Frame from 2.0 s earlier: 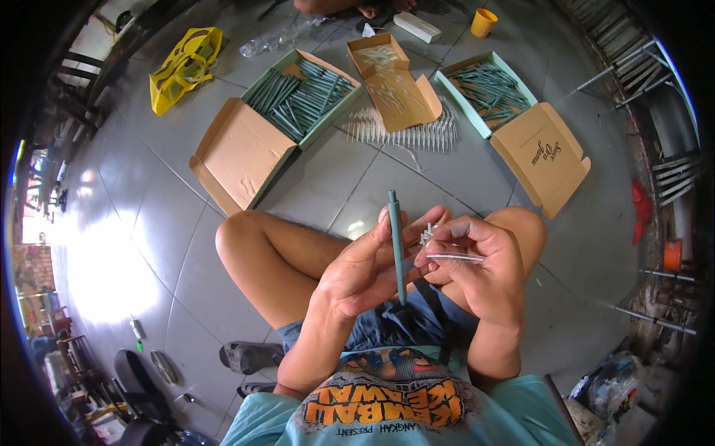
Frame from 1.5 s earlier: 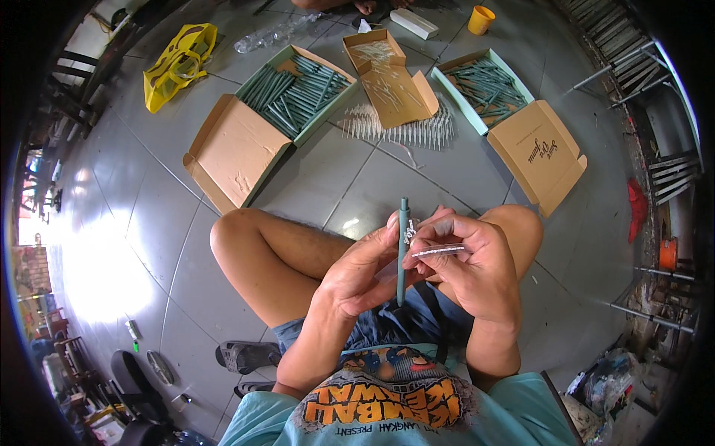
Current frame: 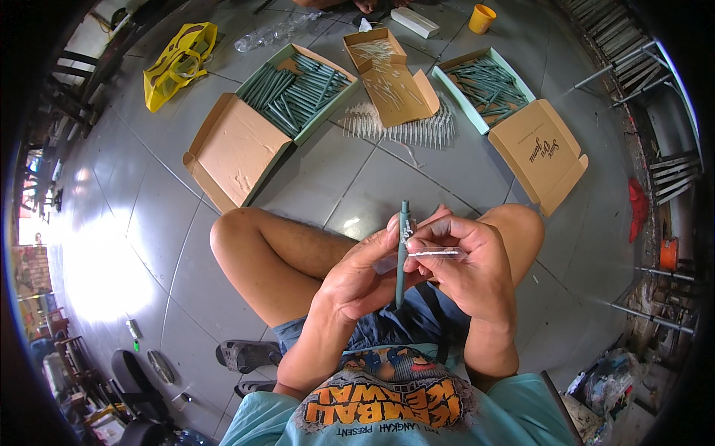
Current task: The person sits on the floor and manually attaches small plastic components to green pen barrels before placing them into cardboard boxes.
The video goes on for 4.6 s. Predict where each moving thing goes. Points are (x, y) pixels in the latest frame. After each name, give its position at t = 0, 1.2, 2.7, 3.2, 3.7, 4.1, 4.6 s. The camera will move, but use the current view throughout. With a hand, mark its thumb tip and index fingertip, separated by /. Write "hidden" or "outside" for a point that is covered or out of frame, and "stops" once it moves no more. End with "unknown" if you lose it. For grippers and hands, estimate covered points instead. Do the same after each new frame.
green pen: (402, 255) (403, 255) (402, 262) (400, 267) (398, 266) (392, 255) (383, 236)
clear plastic sticker strip: (436, 254) (432, 257) (420, 263) (418, 266) (418, 263) (420, 246) (410, 216)
left hand: (391, 218)/(430, 218) (391, 219)/(433, 217) (395, 238)/(424, 233) (391, 240)/(420, 243) (389, 240)/(414, 241) (382, 222)/(408, 226) (369, 203)/(405, 200)
right hand: (416, 251)/(410, 243) (414, 243)/(409, 242) (413, 246)/(427, 225) (412, 246)/(429, 225) (405, 248)/(422, 224) (408, 231)/(418, 216) (395, 248)/(403, 213)

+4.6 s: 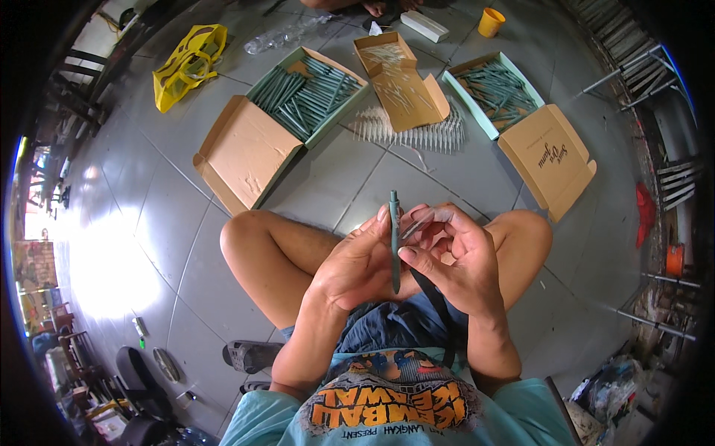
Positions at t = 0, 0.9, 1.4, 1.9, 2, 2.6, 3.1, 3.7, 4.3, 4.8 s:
clear plastic sticker strip: (421, 223) (415, 213) (417, 223) (419, 226) (420, 232) (418, 247) stops
left hand: (381, 209)/(416, 206) (368, 202)/(404, 197) (369, 209)/(402, 207) (370, 208)/(400, 207) (368, 208)/(399, 209) (367, 205)/(395, 202) (373, 209)/(395, 206) (367, 207)/(395, 206) (374, 208)/(395, 204) (376, 210)/(396, 207)
right hand: (405, 254)/(415, 220) (403, 255)/(409, 218) (426, 241)/(413, 211) (400, 249)/(406, 226) (398, 247)/(404, 229) (396, 248)/(402, 234) (399, 248)/(407, 235) stops

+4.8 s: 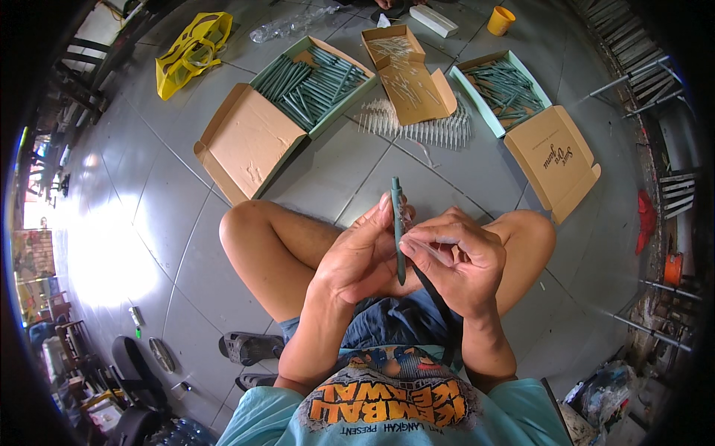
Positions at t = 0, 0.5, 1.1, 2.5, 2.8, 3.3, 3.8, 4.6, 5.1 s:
green pen: (399, 231) (401, 225) (384, 212) (374, 196) (378, 192) (384, 194) (387, 202) (388, 206) (386, 238)
clear plastic sticker strip: (429, 241) (424, 237) (415, 234) (388, 225) (392, 218) (396, 217) (397, 222) (397, 229) (390, 251)
left hand: (383, 204)/(403, 202) (385, 200)/(409, 203) (358, 189)/(379, 190) (344, 174)/(366, 165) (348, 170)/(372, 166) (359, 174)/(380, 175) (362, 179)/(381, 185) (365, 179)/(380, 187) (370, 223)/(387, 226)
right hand: (407, 246)/(417, 232) (408, 254)/(425, 211) (428, 270)/(435, 232) (415, 256)/(398, 252) (410, 250)/(402, 241) (405, 247)/(402, 237) (409, 251)/(410, 243) (410, 259)/(409, 252) (398, 277)/(400, 269)

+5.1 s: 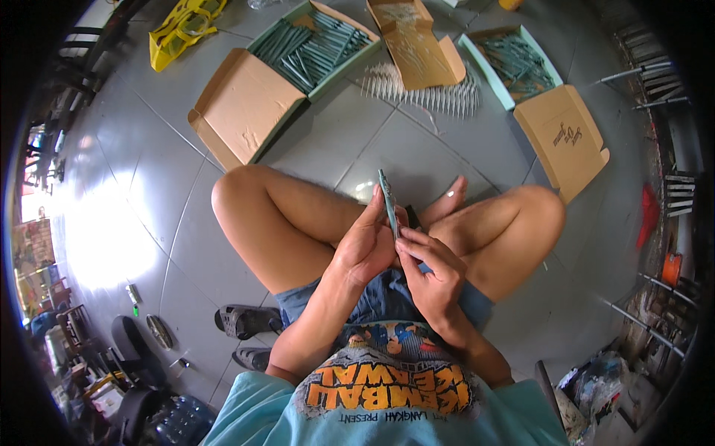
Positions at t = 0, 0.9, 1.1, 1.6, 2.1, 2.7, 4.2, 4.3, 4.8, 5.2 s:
green pen: (390, 204) (395, 213) (398, 207) (395, 207) (400, 200) (402, 197) (407, 190) (408, 190) (410, 187) (412, 185)
clear plastic sticker strip: (394, 219) (400, 226) (403, 220) (401, 218) (399, 223) (404, 224) (413, 225) stops
left hand: (373, 188)/(391, 191) (381, 197)/(405, 193) (366, 206)/(368, 190) (382, 230)/(377, 224) (391, 245)/(388, 237) (396, 248)/(393, 237) (399, 259)/(399, 245) (400, 260)/(400, 246) (400, 262)/(402, 249) (406, 268)/(405, 255)
right hand: (402, 247)/(404, 238) (403, 255)/(407, 247) (408, 250)/(413, 243) (413, 247)/(419, 239) (416, 241)/(424, 235) (419, 238)/(425, 232) (425, 234)/(429, 226) stops

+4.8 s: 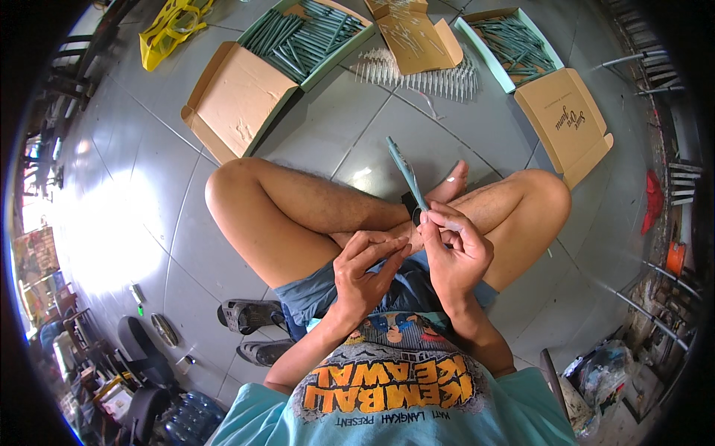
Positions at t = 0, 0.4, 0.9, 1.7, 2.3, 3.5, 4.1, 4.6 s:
green pen: (407, 174) (408, 172) (405, 177) (395, 187) (383, 191) (399, 194) (405, 171) (387, 160)
clear plastic sticker strip: (414, 215) (417, 215) (413, 198) (404, 204) (405, 204) (427, 184) (431, 165) (410, 150)
left hand: (399, 252)/(401, 240) (405, 258)/(404, 245) (408, 258)/(410, 247) (351, 162)/(340, 138) (365, 187)/(378, 165) (382, 172)/(386, 157) (385, 153)/(383, 143) (379, 169)/(353, 153)
right hand: (426, 220)/(431, 214) (427, 219)/(432, 213) (426, 222)/(430, 219) (423, 225)/(430, 221) (420, 228)/(425, 222) (452, 212)/(453, 196) (437, 211)/(491, 191) (382, 196)/(408, 181)

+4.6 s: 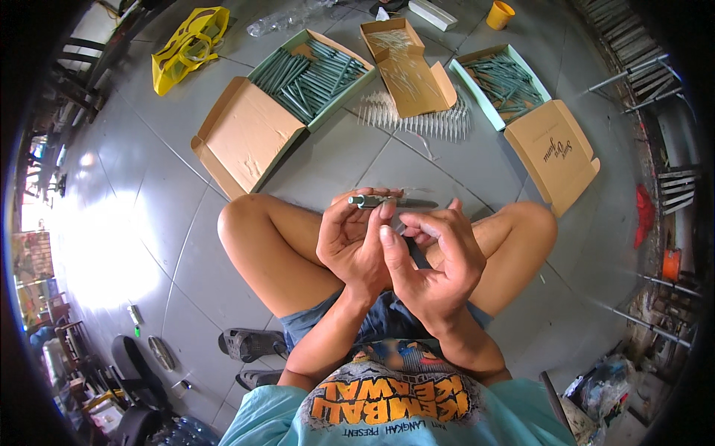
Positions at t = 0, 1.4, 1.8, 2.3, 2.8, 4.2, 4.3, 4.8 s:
green pen: (391, 202) (367, 214) (370, 210) (340, 204) (339, 200) (323, 188) (324, 186) (316, 196)
clear plastic sticker strip: (411, 193) (435, 208) (444, 205) (440, 226) hidden hidden hidden (344, 205)
left hand: (384, 210)/(362, 195) (334, 187)/(346, 169) (342, 183)/(352, 168) (332, 176)/(327, 167) (334, 172)/(328, 164) (320, 156)/(314, 151) (321, 154)/(313, 149) (305, 181)/(301, 153)
right hand: (388, 233)/(410, 220) (470, 222)/(482, 217) (476, 222)/(489, 218) (439, 229)/(447, 227) (425, 233)/(431, 228) (419, 231)/(420, 226) (414, 231)/(415, 224) (411, 220)/(383, 233)

